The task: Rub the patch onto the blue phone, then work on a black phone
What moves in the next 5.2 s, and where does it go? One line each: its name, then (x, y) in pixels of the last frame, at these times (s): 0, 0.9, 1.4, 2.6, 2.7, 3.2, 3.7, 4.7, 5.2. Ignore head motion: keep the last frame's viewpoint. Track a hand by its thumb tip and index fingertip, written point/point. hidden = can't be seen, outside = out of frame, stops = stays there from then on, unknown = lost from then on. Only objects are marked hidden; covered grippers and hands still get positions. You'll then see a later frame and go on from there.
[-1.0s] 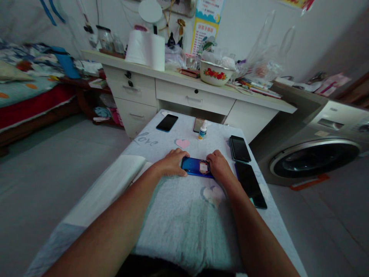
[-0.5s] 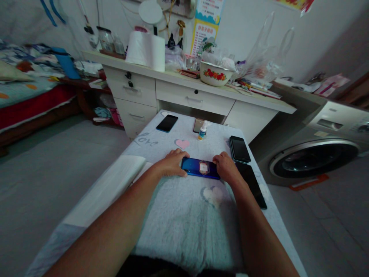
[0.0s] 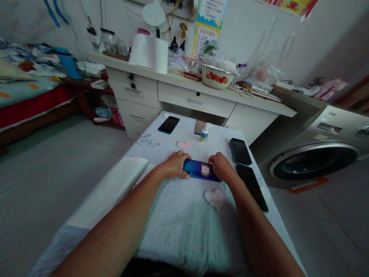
right hand: (213, 162)/(209, 165) (219, 163)/(215, 165) (218, 163)/(214, 164) (205, 167)/(202, 168) (206, 165)/(203, 167) (208, 162)/(206, 164) (211, 163)/(208, 165) (201, 161)/(198, 162) (201, 161)/(199, 161)

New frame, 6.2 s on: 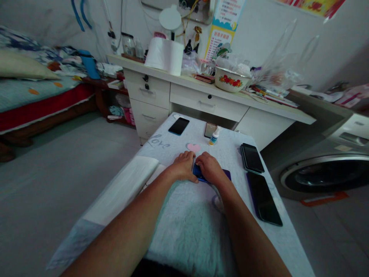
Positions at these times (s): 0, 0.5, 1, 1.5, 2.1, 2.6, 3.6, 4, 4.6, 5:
right hand: (199, 162)/(196, 164) (198, 162)/(195, 162) (198, 172)/(194, 175) (199, 169)/(195, 172) (198, 164)/(194, 165) (198, 175)/(194, 178) (198, 177)/(192, 180) (206, 178)/(202, 180) (197, 175)/(193, 178) (202, 176)/(198, 179)

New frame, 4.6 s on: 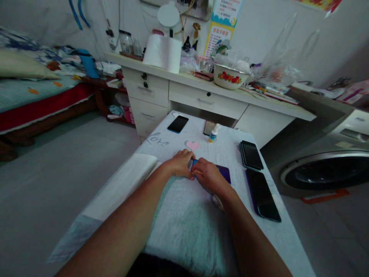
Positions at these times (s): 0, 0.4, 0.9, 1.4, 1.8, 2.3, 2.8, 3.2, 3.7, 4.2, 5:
right hand: (196, 172)/(191, 175) (201, 173)/(196, 176) (199, 163)/(195, 164) (198, 160)/(194, 161) (197, 162)/(192, 163) (200, 163)/(196, 165) (203, 174)/(198, 175) (197, 173)/(192, 175) (208, 175)/(202, 178) (202, 172)/(198, 174) (199, 160)/(196, 160)

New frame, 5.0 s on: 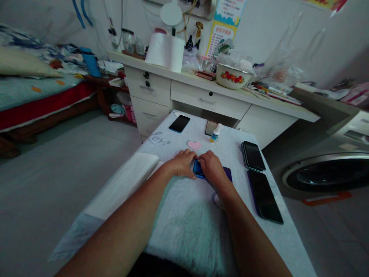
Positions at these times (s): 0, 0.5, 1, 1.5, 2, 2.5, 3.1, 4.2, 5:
right hand: (201, 160)/(198, 160) (211, 161)/(208, 163) (201, 162)/(198, 163) (206, 169)/(200, 172) (204, 175)/(199, 178) (202, 176)/(197, 178) (205, 165)/(202, 166) (209, 176)/(205, 179) (207, 163)/(205, 164)

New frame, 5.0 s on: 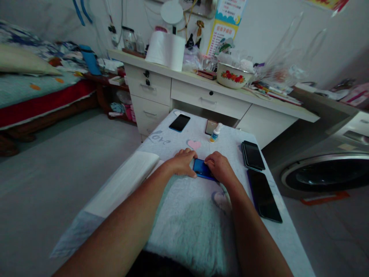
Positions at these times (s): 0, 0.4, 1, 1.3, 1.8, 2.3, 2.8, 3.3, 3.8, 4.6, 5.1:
right hand: (207, 162)/(205, 163) (209, 175)/(205, 177) (211, 168)/(208, 170) (211, 163)/(208, 164) (211, 159)/(207, 160) (207, 165)/(204, 166) (207, 174)/(203, 178) (221, 181)/(216, 183) (230, 180)/(224, 183) (230, 166)/(226, 166) (227, 167)/(223, 168)

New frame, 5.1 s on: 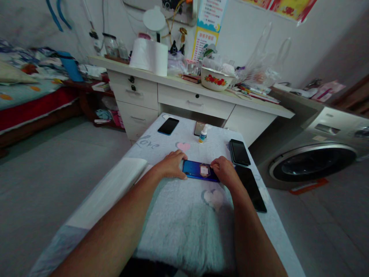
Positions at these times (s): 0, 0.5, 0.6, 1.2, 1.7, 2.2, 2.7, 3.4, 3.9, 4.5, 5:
blue smartphone: (202, 171) (203, 170) (203, 169) (205, 163) (205, 160) stops
left hand: (184, 179)/(187, 162) (187, 175)/(189, 162) (188, 174)/(189, 162) (191, 165)/(189, 165) (192, 158)/(192, 160) (192, 156)/(192, 160) (187, 159)/(192, 159) stops
right hand: (214, 165)/(211, 167) (221, 166)/(218, 167) (221, 165)/(218, 166) (225, 157)/(222, 157) (227, 155)/(223, 155) (224, 153)/(219, 153) (215, 155)/(210, 154) (197, 157)/(191, 155) (202, 157)/(196, 155) (194, 157)/(188, 156) (200, 157)/(194, 155)

